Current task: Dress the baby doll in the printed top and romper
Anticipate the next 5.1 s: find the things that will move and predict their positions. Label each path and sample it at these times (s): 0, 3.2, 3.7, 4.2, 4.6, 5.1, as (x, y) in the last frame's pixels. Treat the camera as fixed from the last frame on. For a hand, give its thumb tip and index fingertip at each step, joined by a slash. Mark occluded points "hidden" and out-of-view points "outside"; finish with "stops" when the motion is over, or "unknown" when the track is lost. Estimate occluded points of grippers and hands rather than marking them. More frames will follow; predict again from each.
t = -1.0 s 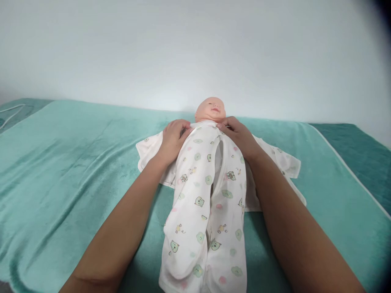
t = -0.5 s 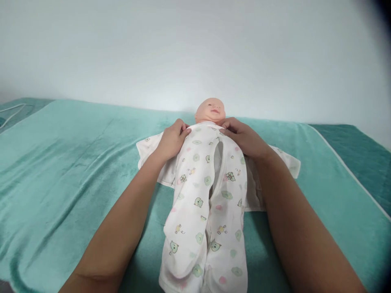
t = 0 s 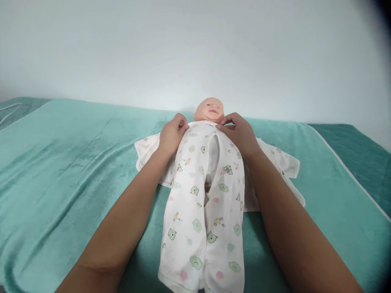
baby doll: (210, 111) (212, 110) (212, 109) (219, 100) (216, 103) (215, 103)
white printed romper pants: (205, 199) (204, 201) (205, 204) (207, 211) (209, 216) (209, 215)
white printed baby top: (150, 149) (150, 149) (160, 145) (159, 141) (157, 146) (157, 146)
right hand: (218, 127)/(222, 127) (225, 160)/(221, 155) (229, 155)/(223, 153) (240, 152)/(231, 152) (235, 154)/(234, 152) (241, 148)/(234, 150)

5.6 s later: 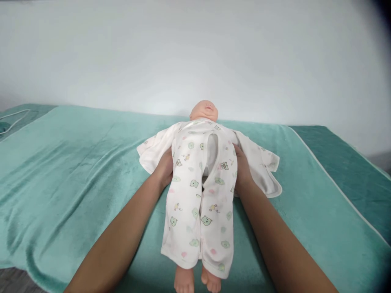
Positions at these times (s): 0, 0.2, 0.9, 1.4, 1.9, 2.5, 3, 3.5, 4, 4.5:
white printed romper pants: (202, 194) (199, 189) (195, 193) (193, 189) (190, 203) (195, 201) (197, 195) (197, 191) (199, 192) (208, 195)
right hand: (221, 148)/(220, 143) (219, 150)/(220, 140) (210, 257)/(207, 242) (187, 255)/(180, 252) outside outside outside (226, 193)/(216, 184) (217, 187)/(211, 186) (215, 196)/(210, 181)

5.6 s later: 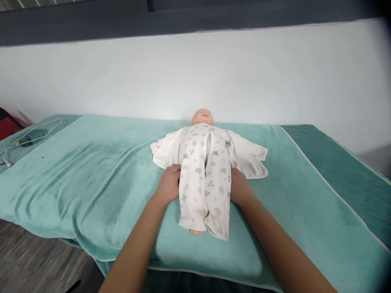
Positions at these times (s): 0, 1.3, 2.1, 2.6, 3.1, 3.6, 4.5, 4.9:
white printed baby top: (238, 152) (218, 145) (209, 144) (203, 138) (203, 149) (205, 149) (208, 151) (208, 151)
left hand: (188, 178)/(189, 181) (172, 170)/(179, 172) (160, 160)/(156, 156) (183, 142)/(182, 144) (213, 166)/(214, 169) (184, 165)/(185, 176) (203, 123)/(205, 124) (206, 124)/(205, 126)
right hand: (219, 179)/(219, 182) (218, 151)/(219, 149) (219, 152)/(221, 160) (208, 130)/(205, 127) (191, 130)/(195, 131) (208, 125)/(209, 126) (210, 128)/(212, 131) (208, 121)/(206, 125)

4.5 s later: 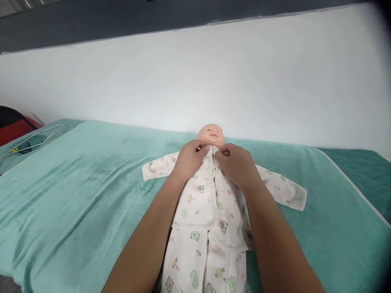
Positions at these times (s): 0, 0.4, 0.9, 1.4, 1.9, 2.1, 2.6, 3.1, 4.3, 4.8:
left hand: (209, 147)/(212, 148) (212, 149)/(211, 151) (211, 147)/(209, 148) (209, 151)/(209, 147) (206, 155)/(211, 153) (208, 160)/(209, 164) (209, 167)/(209, 170) (208, 163)/(207, 166) (206, 171)/(209, 168) (208, 192)/(207, 190)
right hand: (219, 155)/(220, 159) (216, 146)/(213, 149) (211, 153)/(211, 151) (208, 159)/(208, 151) (211, 169)/(218, 168) (218, 174)/(222, 177) (215, 173)/(219, 175) (218, 167)/(215, 168) (215, 184)/(222, 187) (215, 193)/(217, 197)

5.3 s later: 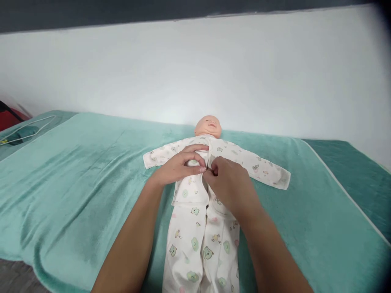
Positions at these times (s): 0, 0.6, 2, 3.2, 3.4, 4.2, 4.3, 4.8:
left hand: (205, 170)/(205, 171) (208, 169)/(206, 170) (211, 168)/(209, 169) (214, 171)/(209, 172) (213, 171)/(209, 171) stops
right hand: (210, 170)/(216, 176) (218, 166)/(215, 165) (219, 163)/(216, 161) (217, 165)/(220, 177) (216, 165)/(218, 178) (218, 163)/(217, 173) (217, 163)/(217, 173) (213, 167)/(214, 171)

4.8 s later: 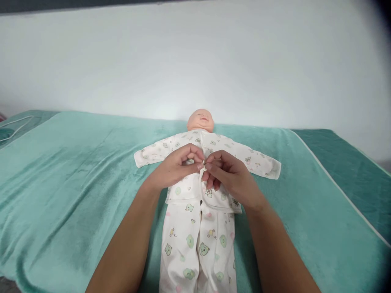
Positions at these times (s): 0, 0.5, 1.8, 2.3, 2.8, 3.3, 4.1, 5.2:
left hand: (204, 164)/(202, 160) (200, 165)/(201, 162) (165, 190)/(170, 193) (172, 191)/(159, 210) (173, 191)/(165, 203) (172, 191)/(160, 207) (144, 160)/(142, 149) (145, 160)/(145, 147)
right hand: (206, 162)/(207, 165) (208, 160)/(207, 161) (200, 198)/(193, 199) (202, 207)/(195, 210) (203, 210)/(196, 214) (204, 211)/(196, 215) unknown

